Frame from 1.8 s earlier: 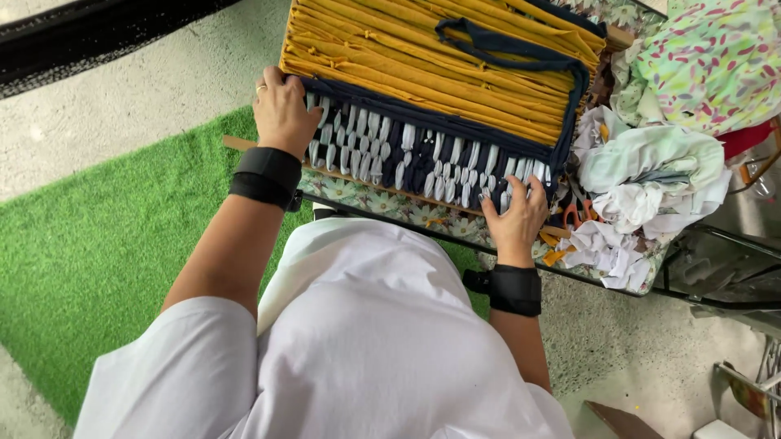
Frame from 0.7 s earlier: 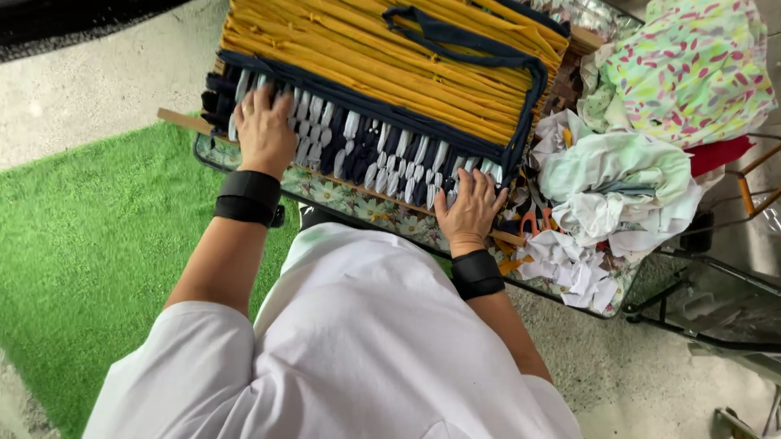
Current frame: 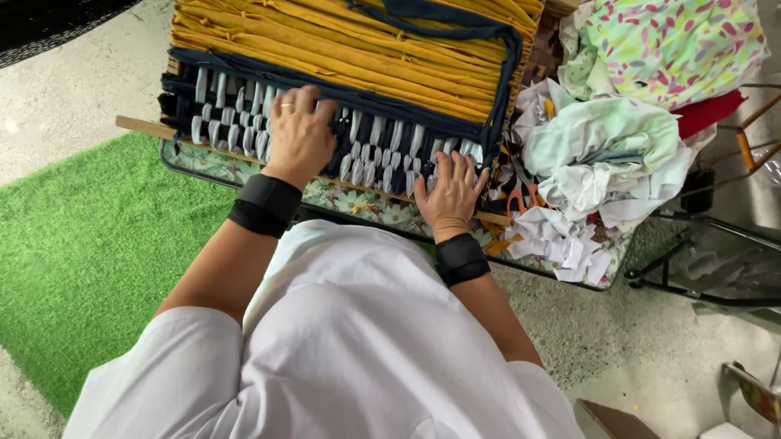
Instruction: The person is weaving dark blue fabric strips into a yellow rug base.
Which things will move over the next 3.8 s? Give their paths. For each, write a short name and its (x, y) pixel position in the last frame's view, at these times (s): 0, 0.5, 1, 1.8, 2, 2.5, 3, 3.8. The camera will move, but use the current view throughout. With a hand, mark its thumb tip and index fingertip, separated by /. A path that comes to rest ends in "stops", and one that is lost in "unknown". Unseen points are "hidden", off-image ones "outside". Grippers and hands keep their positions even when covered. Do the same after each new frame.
long dark blue fabric strip: (442, 16) (442, 16) (442, 16) (442, 16) (442, 16) (416, 27) (400, 16) hidden
left hand: (327, 131)/(331, 107) (383, 160)/(385, 148) (409, 175)/(420, 147) (259, 146)/(258, 123) (226, 141)/(224, 119) (163, 160)/(161, 138) (236, 98)/(239, 77) (352, 117)/(360, 101)
right hand: (421, 175)/(440, 154) (418, 175)/(459, 145) (410, 175)/(448, 151) (400, 169)/(425, 146) (390, 136)/(406, 113) (350, 7)/outside (435, 6)/(437, 10) unknown

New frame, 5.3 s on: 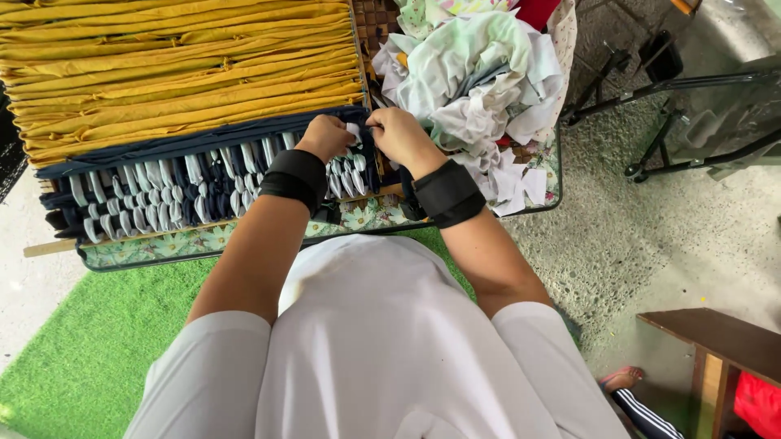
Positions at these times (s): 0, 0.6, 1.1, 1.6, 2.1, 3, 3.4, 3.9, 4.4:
long dark blue fabric strip: (370, 137) (402, 79) (432, 154) (433, 159) (538, 164) (282, 203) (237, 232) (312, 207) (370, 125)
left hand: (354, 139)/(349, 138) (352, 163)/(359, 148) (339, 160)/(340, 159) (340, 148)/(341, 134) (358, 142)/(364, 139) (380, 124)/(368, 151) (309, 148)/(311, 153) (341, 131)/(346, 128) (368, 140)/(364, 131)
right hand: (374, 127)/(369, 120) (379, 114)/(411, 4) (476, 117)/(508, 55) (485, 126)/(500, 81) (723, 177)/(717, 155) (365, 242)/(352, 206) (397, 132)/(396, 126) (393, 133)/(390, 132) (381, 138)/(385, 136)

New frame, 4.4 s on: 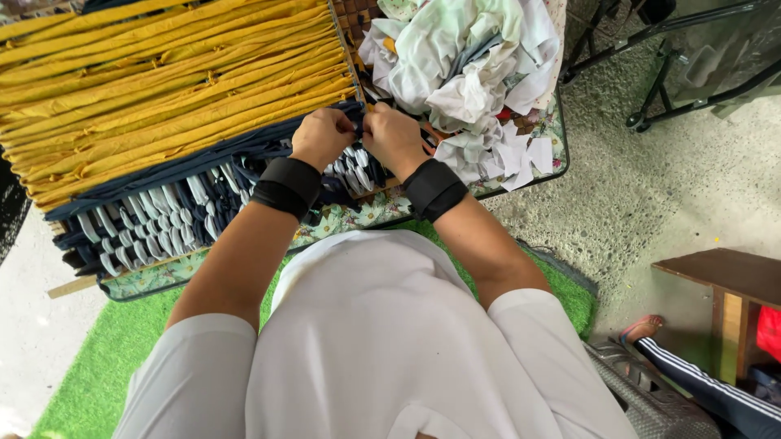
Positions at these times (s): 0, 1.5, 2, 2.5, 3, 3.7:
long dark blue fabric strip: (354, 124) (356, 120) (357, 122) (361, 120) (364, 124) (403, 102)
right hand: (366, 136)/(370, 134) (373, 131)/(373, 121) (375, 132)/(369, 124) (379, 124)/(376, 117) (385, 115)/(384, 107) (445, 88)/(448, 81)

